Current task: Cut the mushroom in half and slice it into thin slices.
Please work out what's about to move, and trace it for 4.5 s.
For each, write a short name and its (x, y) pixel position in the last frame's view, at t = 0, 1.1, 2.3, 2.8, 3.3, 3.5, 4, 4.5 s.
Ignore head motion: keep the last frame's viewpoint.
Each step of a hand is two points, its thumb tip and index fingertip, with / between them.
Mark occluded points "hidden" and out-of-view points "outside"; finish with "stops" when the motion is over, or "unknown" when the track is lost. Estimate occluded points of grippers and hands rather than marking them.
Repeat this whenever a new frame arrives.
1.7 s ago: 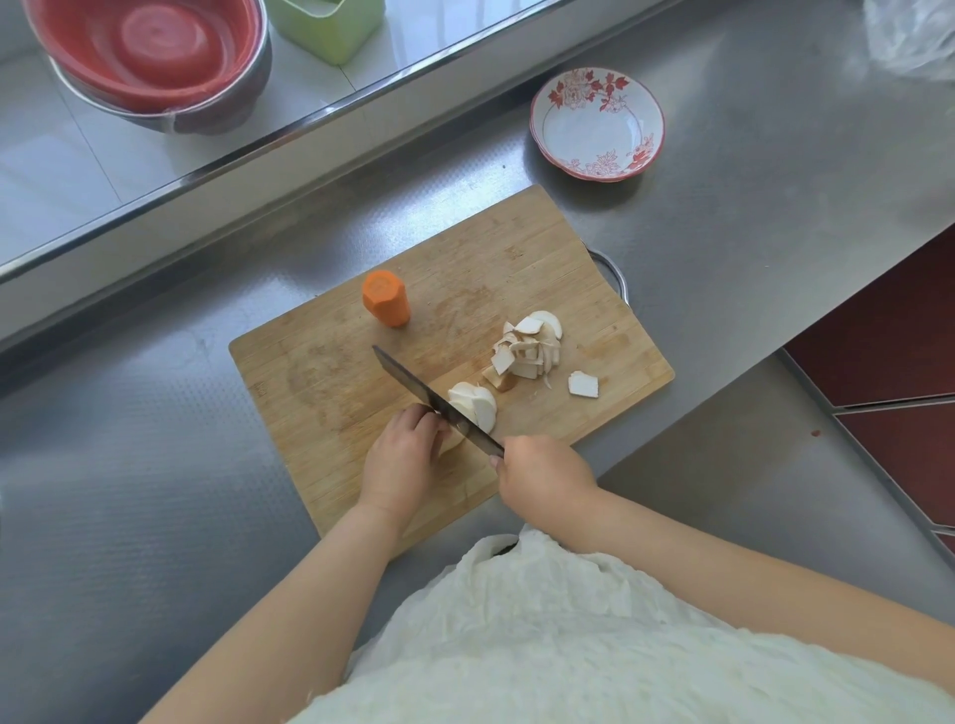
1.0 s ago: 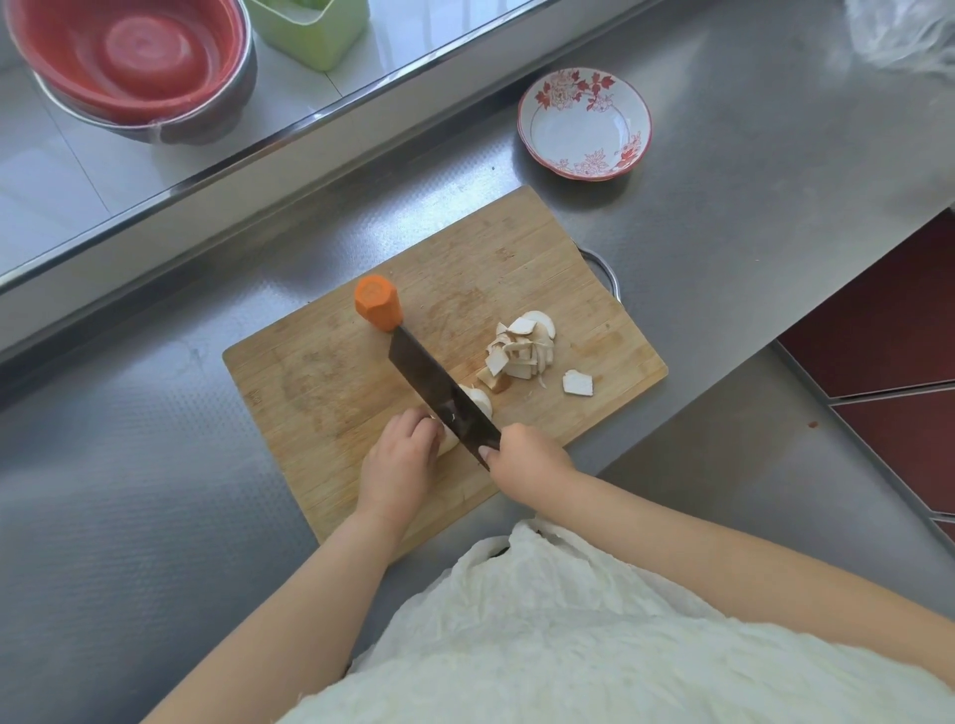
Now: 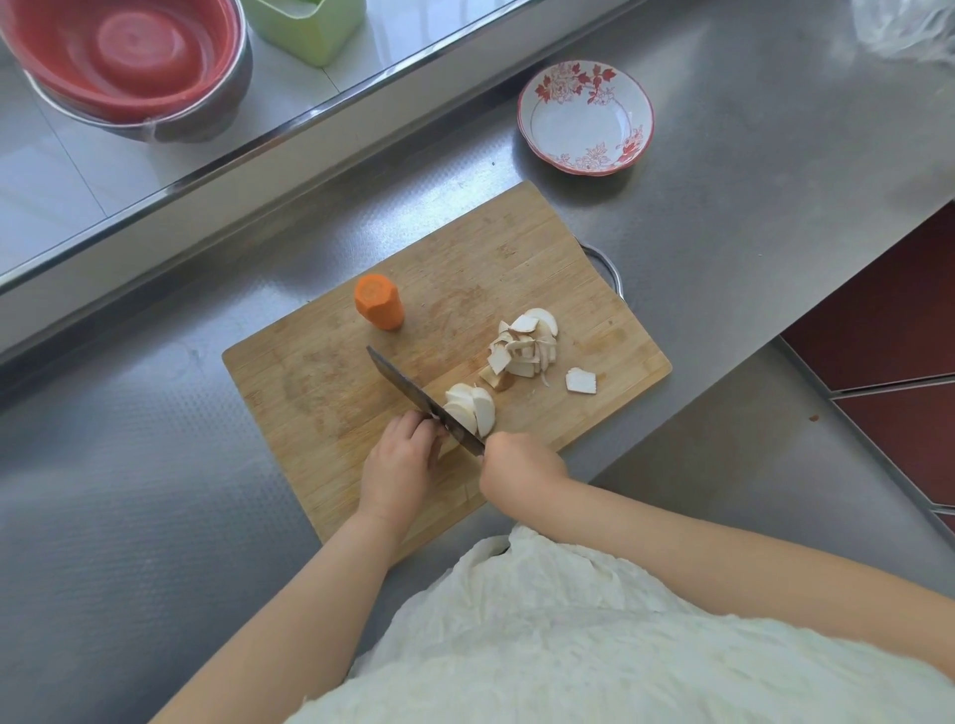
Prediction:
cleaver with wooden handle: (430, 405) (489, 374) (487, 368) (472, 385) (466, 384) (468, 382) (488, 358) (503, 409)
mushroom half: (442, 440) (480, 408) (479, 403) (477, 413) (478, 412) (479, 412) (481, 409) hidden
left hand: (434, 442)/(432, 437) (486, 433)/(471, 420) (474, 417)/(474, 414) (472, 419)/(472, 414) (473, 415)/(472, 416) (477, 410)/(470, 415) (425, 354)/(427, 348) (530, 380)/(511, 385)
right hand: (492, 457)/(493, 464) (543, 414)/(556, 429) (531, 418)/(543, 429) (557, 435)/(549, 441) (549, 438)/(540, 442) (538, 433)/(538, 440) (551, 395)/(558, 404) (553, 471)/(561, 419)

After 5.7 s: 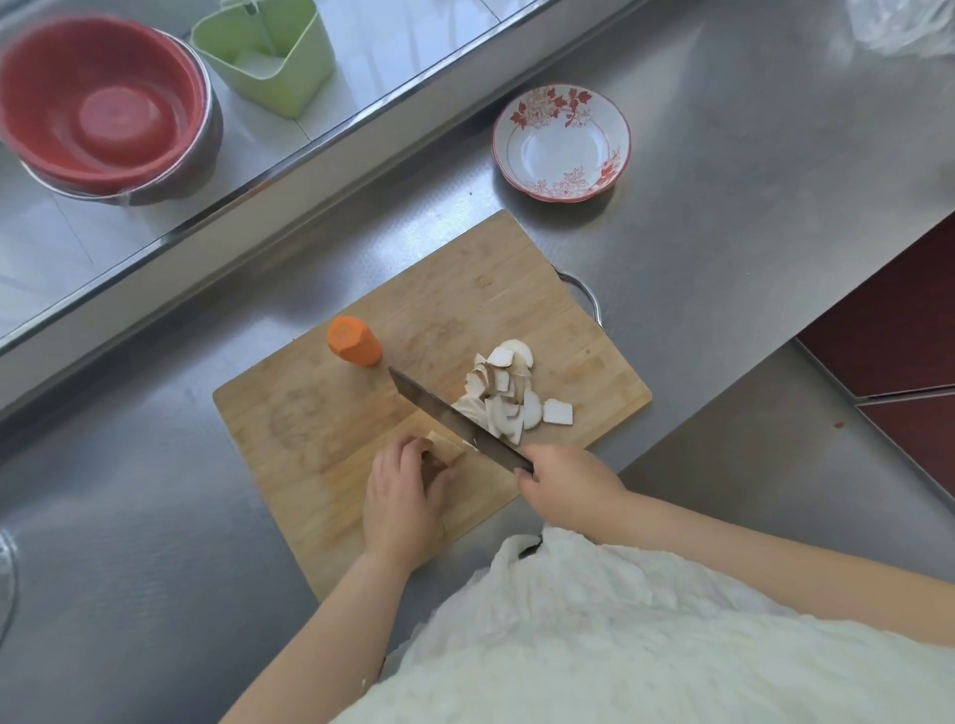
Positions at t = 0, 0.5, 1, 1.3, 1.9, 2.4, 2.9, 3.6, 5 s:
cleaver with wooden handle: (460, 422) (440, 438) (435, 436) (436, 433) (443, 438) (436, 438) (468, 424) (471, 423) (462, 443)
mushroom half: (439, 454) (443, 454) (441, 449) (440, 450) (442, 453) (443, 452) (443, 453) (462, 449) (467, 460)
left hand: (448, 466)/(428, 452) (436, 452)/(434, 452) (436, 447)/(434, 450) (440, 448)/(436, 450) (435, 464)/(436, 454) (442, 452)/(436, 455) (449, 472)/(439, 445) (482, 458)/(451, 440) (460, 461)/(457, 459)
right hand: (521, 465)/(530, 484) (516, 480)/(517, 487) (516, 484)/(519, 495) (513, 478)/(512, 486) (519, 483)/(522, 495) (523, 489)/(520, 506) (520, 470)/(537, 490) (533, 460)/(548, 478) (551, 478)/(547, 485)

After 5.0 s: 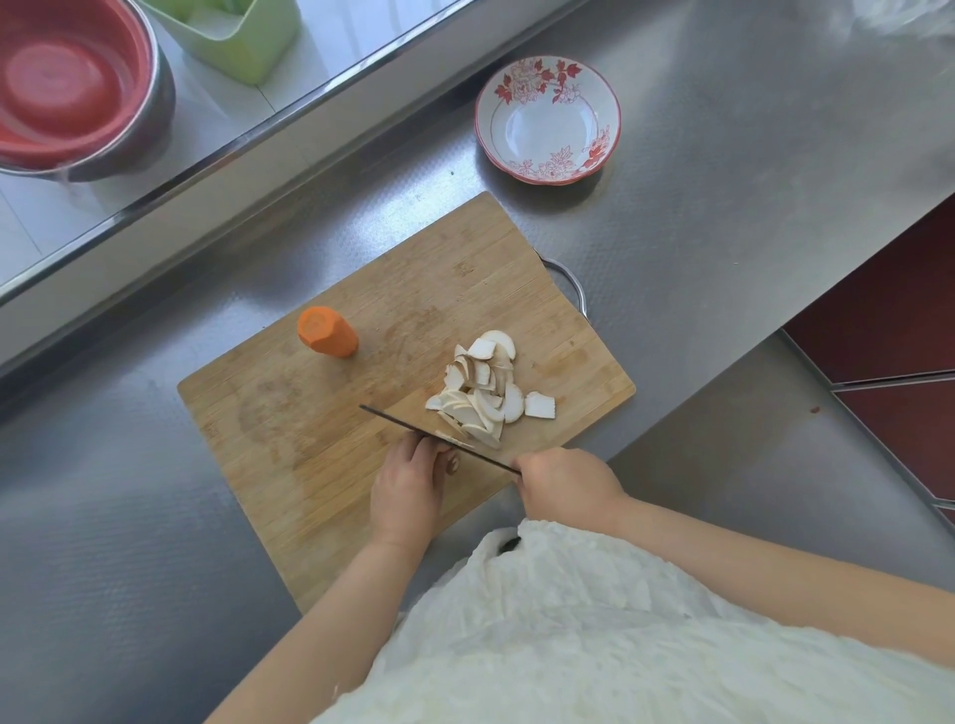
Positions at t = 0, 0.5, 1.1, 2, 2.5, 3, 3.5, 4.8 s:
cleaver with wooden handle: (440, 439) (445, 423) (438, 445) (439, 446) (452, 431) (443, 450) (450, 439) (459, 433)
right hand: (532, 475)/(527, 482) (514, 463)/(524, 477) (533, 482)/(530, 485) (527, 484)/(530, 488) (513, 473)/(527, 490) (530, 488)/(530, 494) (518, 478)/(530, 495) (516, 477)/(539, 499)

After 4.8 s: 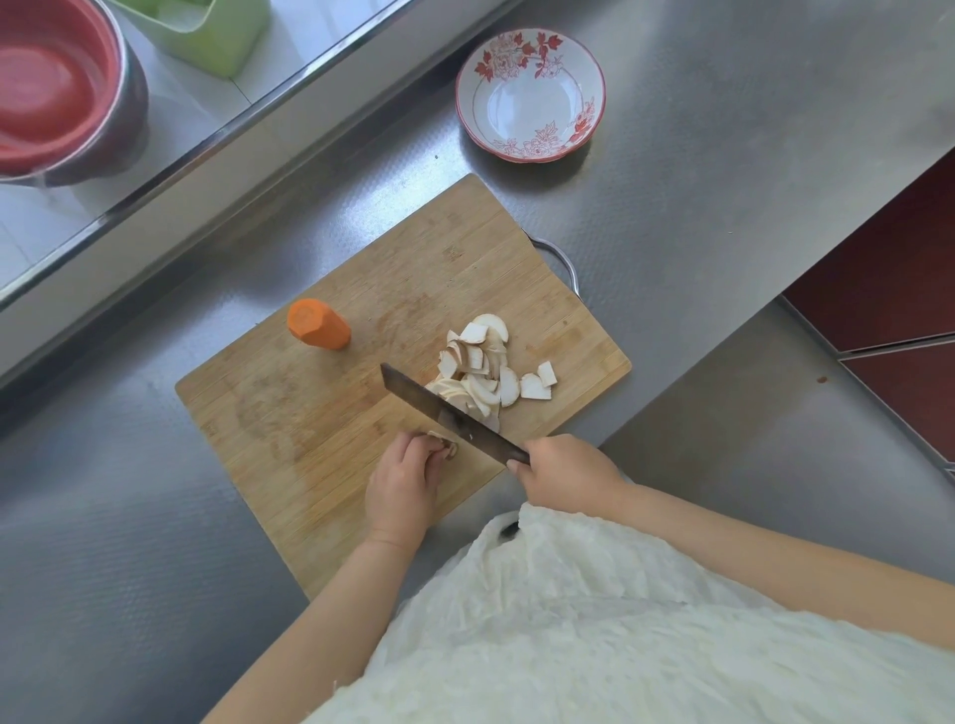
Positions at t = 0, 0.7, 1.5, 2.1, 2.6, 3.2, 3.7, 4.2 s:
cleaver with wooden handle: (454, 418) (437, 439) (447, 438) stops
right hand: (512, 459)/(536, 479) (531, 480)/(535, 493) (515, 470)/(534, 482) (522, 475)/(534, 490) (509, 469)/(533, 484) stops

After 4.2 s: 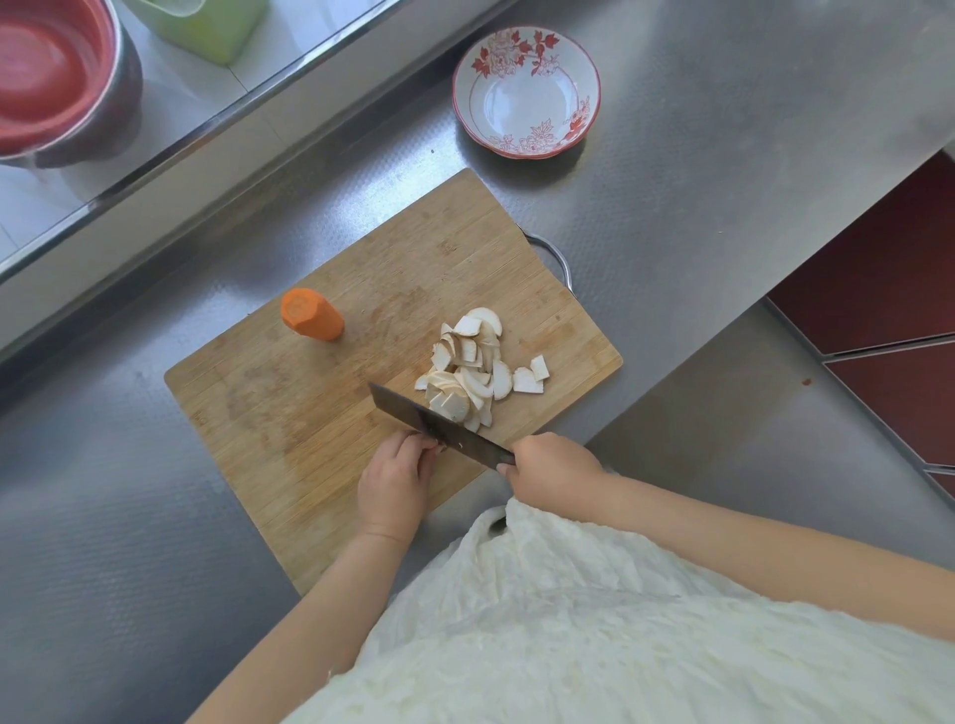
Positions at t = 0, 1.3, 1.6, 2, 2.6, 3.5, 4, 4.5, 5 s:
cleaver with wooden handle: (440, 427) (444, 432) (444, 431) (441, 431) (435, 426) (451, 419) (460, 384) (467, 416) (479, 473)
left hand: (433, 445)/(429, 449) (427, 451)/(429, 450) (426, 452)/(429, 452) (422, 460)/(427, 454) (431, 450)/(429, 454) (350, 446)/(361, 440) (307, 327)/(329, 336) (445, 351)/(446, 343) (328, 324)/(330, 315)
right hand: (503, 462)/(524, 481) (508, 459)/(530, 475) (508, 460)/(531, 477) (505, 461)/(528, 479) (494, 461)/(516, 478) (512, 448)/(534, 463) (545, 408)/(533, 373) (544, 441)/(541, 414) (547, 480)/(545, 445)

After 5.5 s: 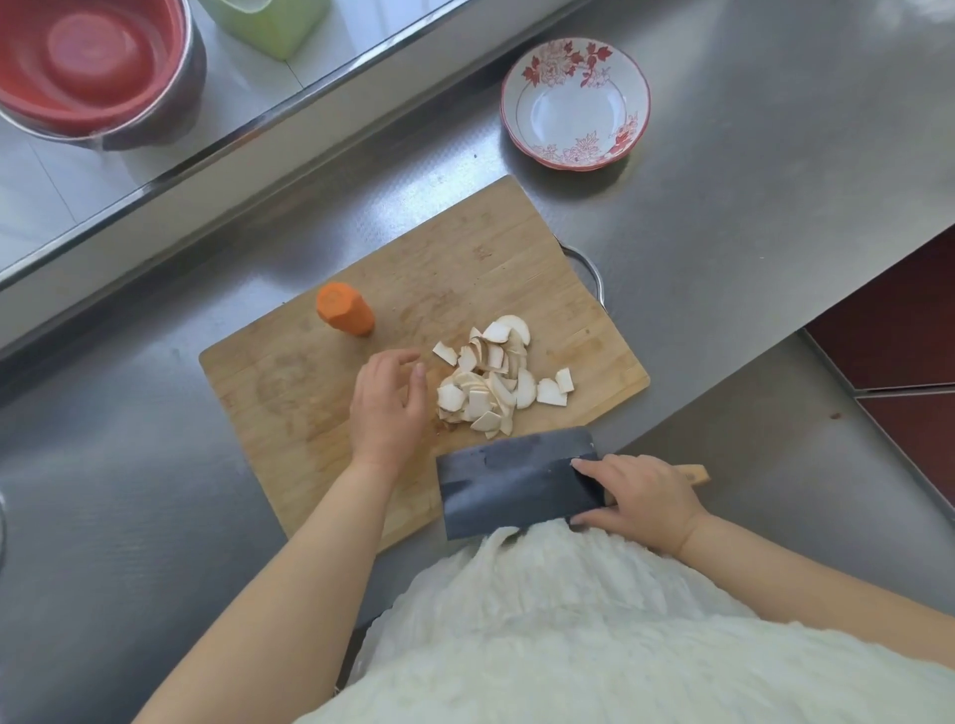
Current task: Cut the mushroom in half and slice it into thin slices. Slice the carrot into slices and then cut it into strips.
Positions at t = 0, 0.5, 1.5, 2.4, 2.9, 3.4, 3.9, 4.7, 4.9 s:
cleaver with wooden handle: (518, 482) (496, 438) (467, 331) (484, 308) (535, 284) (547, 283) (471, 326) (479, 367) (481, 379)
orange carrot piece: (345, 309) (345, 309) (341, 303) (367, 388) (353, 392) stops
pile of mushroom slices: (488, 376) (475, 351) (455, 297) (427, 319) (449, 314) (455, 315) (472, 309) stops
left hand: (418, 367)/(418, 357) (407, 369)/(402, 354) (341, 331)/(322, 276) (401, 399)/(374, 349) (452, 358)/(472, 292) (471, 348)/(476, 322) (359, 368)/(371, 335) (486, 354)/(467, 340) (477, 342)/(482, 317)
right hand: (571, 513)/(576, 464) (544, 454)/(550, 409) (517, 327)/(544, 351) (523, 359)/(530, 366) (552, 346)/(557, 356) (567, 352)/(573, 366) (524, 388)/(533, 345) (514, 420)/(527, 389) (518, 427)/(522, 393)

